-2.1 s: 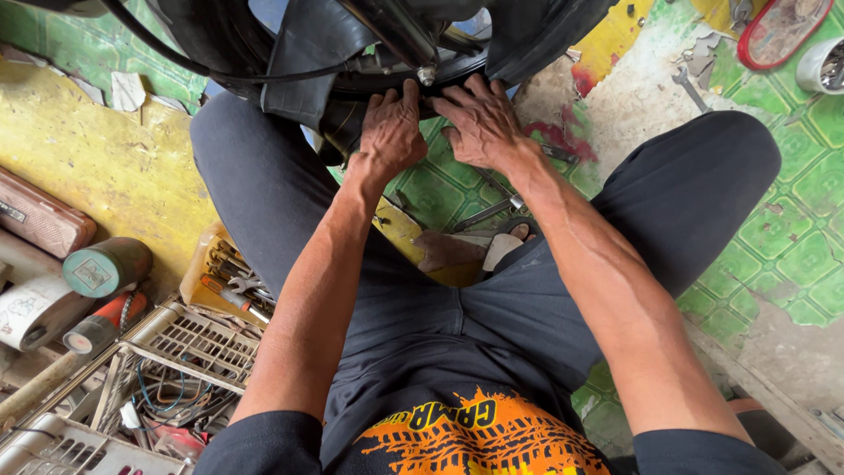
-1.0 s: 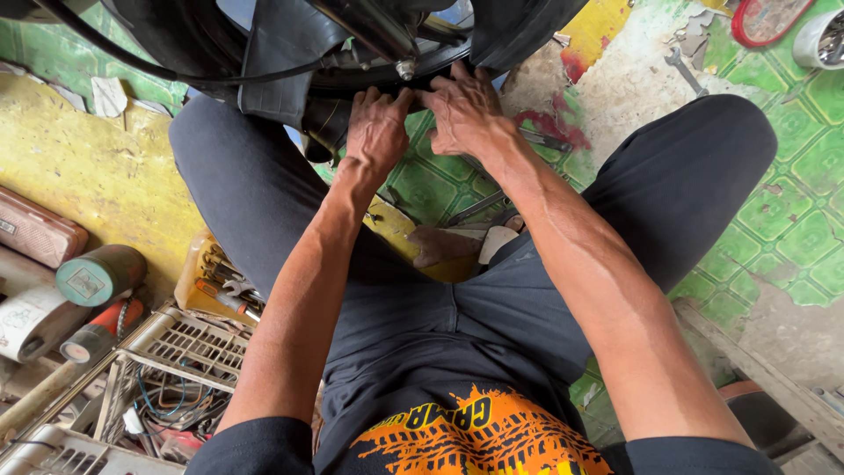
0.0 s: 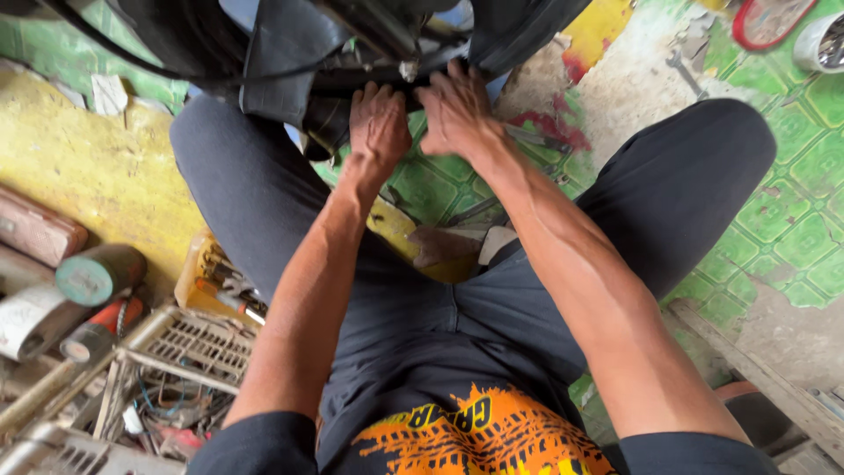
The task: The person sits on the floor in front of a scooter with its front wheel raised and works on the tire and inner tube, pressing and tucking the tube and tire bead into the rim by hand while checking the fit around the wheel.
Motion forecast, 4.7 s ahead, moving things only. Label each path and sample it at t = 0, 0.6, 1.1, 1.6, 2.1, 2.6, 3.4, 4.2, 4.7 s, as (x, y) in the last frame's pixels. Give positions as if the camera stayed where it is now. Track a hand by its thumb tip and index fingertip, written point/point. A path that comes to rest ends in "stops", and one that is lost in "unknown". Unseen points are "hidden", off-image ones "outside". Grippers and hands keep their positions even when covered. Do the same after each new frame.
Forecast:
black rubber inner tube: (286, 50) (288, 55) (292, 51) (292, 52) (291, 52) (295, 51) (302, 37) (302, 43) (299, 44)
scooter front wheel with black tire: (372, 16) (370, 19) (373, 16) (375, 15) (374, 18) (373, 18) outside (375, 2) (372, 3)
left hand: (399, 113)/(402, 105) (402, 111)/(405, 105) (408, 123)/(412, 101) (411, 108)/(406, 100) (412, 113)/(408, 99) (396, 79)/(404, 90) stops
right hand: (437, 144)/(428, 102) (427, 103)/(427, 91) (429, 102)/(430, 96) (429, 108)/(426, 96) (426, 109)/(427, 99) (427, 105)/(421, 92) (451, 67)/(435, 80) (462, 18)/(429, 54) outside/(446, 55)

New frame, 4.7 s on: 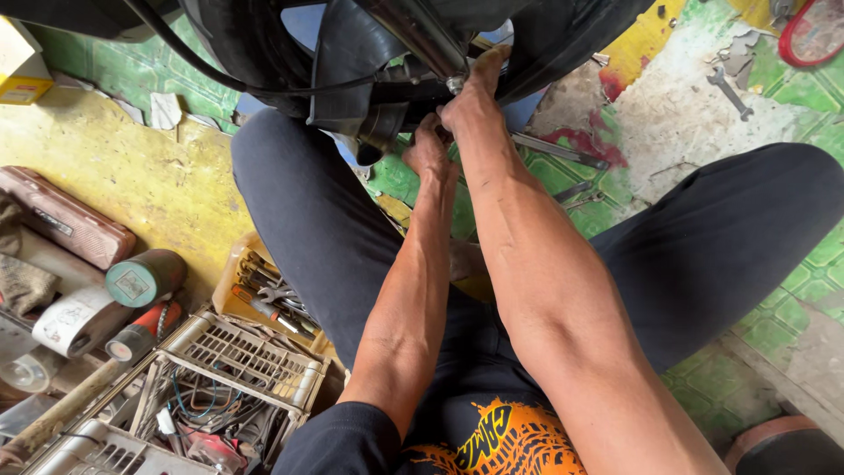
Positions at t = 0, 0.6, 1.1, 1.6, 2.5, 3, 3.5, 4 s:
black rubber inner tube: (347, 63) (351, 58) (355, 61) (353, 62) (432, 24) (436, 23) (442, 18) (442, 15)
scooter front wheel with black tire: (417, 24) (418, 16) (420, 13) (420, 13) outside outside outside outside
left hand: (432, 96)/(441, 107) (433, 94)/(442, 103) (434, 94)/(439, 106) (434, 91)/(443, 106) (428, 91)/(438, 105) (439, 75)/(453, 77) (431, 72)/(434, 81) (424, 81)/(429, 88)
right hand: (518, 19)/(485, 73) (520, 14)/(476, 50) (525, 23)/(466, 31) (524, 39)/(479, 46) (511, 41)/(482, 58) (527, 26)/(473, 25) (531, 19)/(468, 14) (522, 7)/(484, 6)

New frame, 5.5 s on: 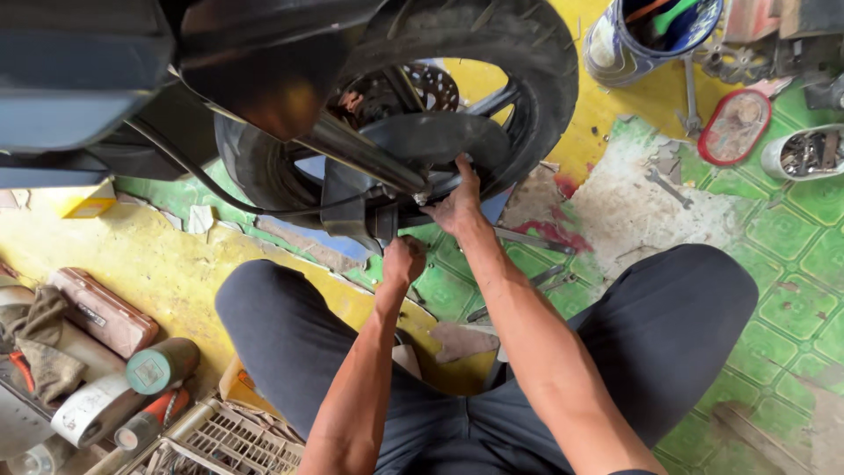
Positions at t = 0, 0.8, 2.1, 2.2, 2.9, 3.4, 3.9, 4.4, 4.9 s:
black rubber inner tube: (419, 135) (414, 144) (378, 151) (364, 156) (389, 138) (396, 128) (403, 129) (399, 124) (399, 122)
scooter front wheel with black tire: (402, 108) (396, 117) (361, 124) (349, 131) (377, 106) (386, 98) (389, 98) (385, 92) (383, 90)
left hand: (422, 238)/(429, 234) (457, 251)/(451, 248) (615, 132)/(629, 108) (612, 139)/(626, 116) (449, 250)/(453, 248) (403, 220)/(406, 217) (414, 184)/(412, 164) (414, 184)/(405, 174) (421, 177)/(398, 154)
right hand: (462, 134)/(437, 152) (457, 138)/(430, 141) (477, 137)/(451, 149) (461, 145)/(437, 156) (451, 150)/(420, 154) (453, 145)/(414, 142) (451, 147)/(413, 143) stops

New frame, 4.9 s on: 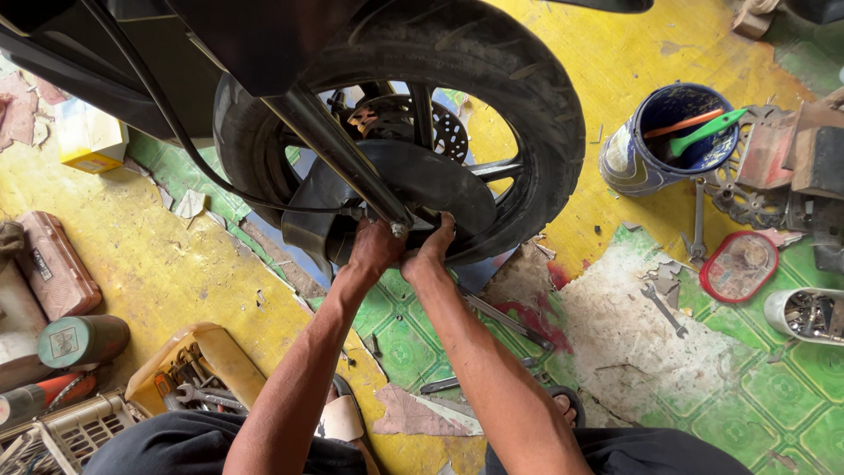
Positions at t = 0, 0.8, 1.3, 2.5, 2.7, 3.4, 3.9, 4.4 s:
left hand: (415, 223)/(400, 196) (412, 222)/(404, 203) (404, 236)/(391, 201) (422, 222)/(409, 199) (421, 225)/(407, 191) (426, 220)/(410, 212) (423, 215)/(417, 196) (416, 226)/(414, 207)

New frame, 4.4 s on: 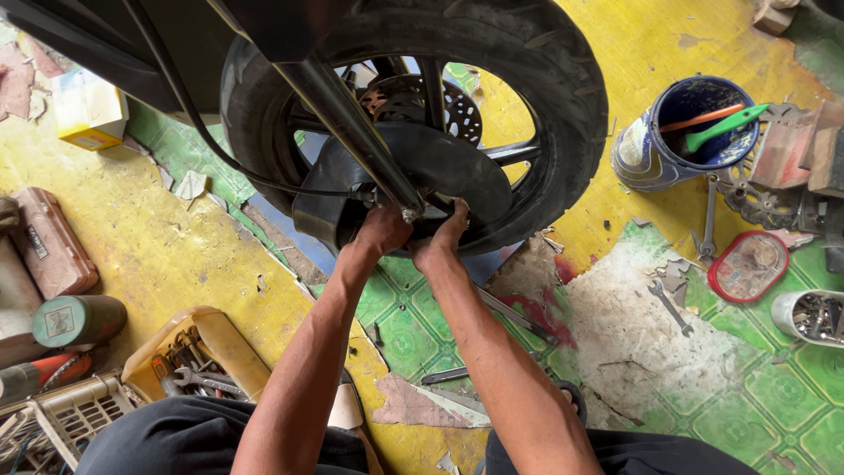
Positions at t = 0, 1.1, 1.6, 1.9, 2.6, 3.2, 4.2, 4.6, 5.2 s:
left hand: (425, 213)/(423, 195) (430, 206)/(430, 178) (427, 221)/(414, 204) (421, 224)/(416, 205) (427, 240)/(410, 216) (428, 215)/(432, 195) (437, 207)/(415, 192) (433, 209)/(425, 201) (437, 211)/(417, 206)
right hand: (463, 187)/(424, 180) (464, 187)/(428, 178) (465, 187)/(426, 178) (466, 189)/(429, 184) (466, 188)/(429, 185) (468, 185)/(431, 181) (469, 183)/(434, 180) (469, 187)/(431, 181) (471, 187)/(437, 199)

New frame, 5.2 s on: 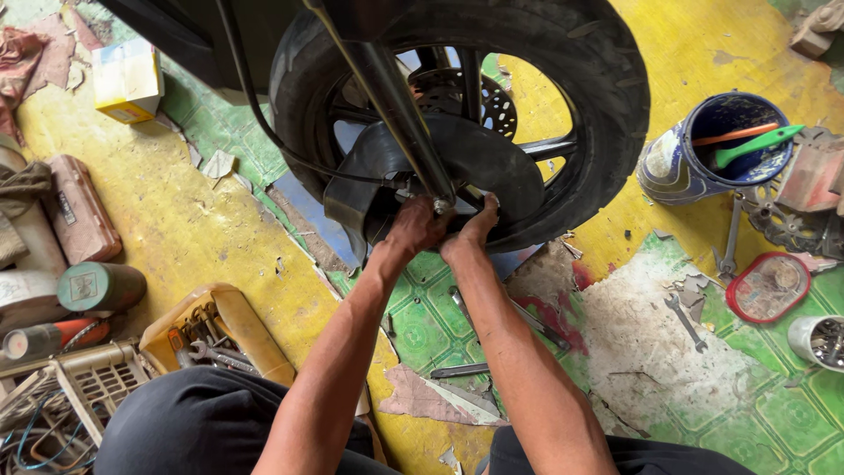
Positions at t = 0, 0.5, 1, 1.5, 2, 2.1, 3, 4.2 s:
scooter front wheel with black tire: (458, 110) (456, 108) (456, 109) (457, 110) (458, 110) (458, 110) (462, 109) (476, 120)
left hand: (463, 206)/(443, 200) (460, 208)/(447, 198) (458, 208)/(454, 197) (455, 215)/(458, 192) (455, 217)/(456, 205) (448, 229)/(446, 217) (455, 212)/(453, 203) (357, 203)/(322, 198)
right hand: (498, 185)/(461, 195) (498, 183)/(462, 185) (496, 187)/(463, 185) (496, 183)/(462, 182) (496, 187)/(462, 186) (497, 187)/(463, 184) (498, 188)/(462, 190) (477, 218)/(477, 218)

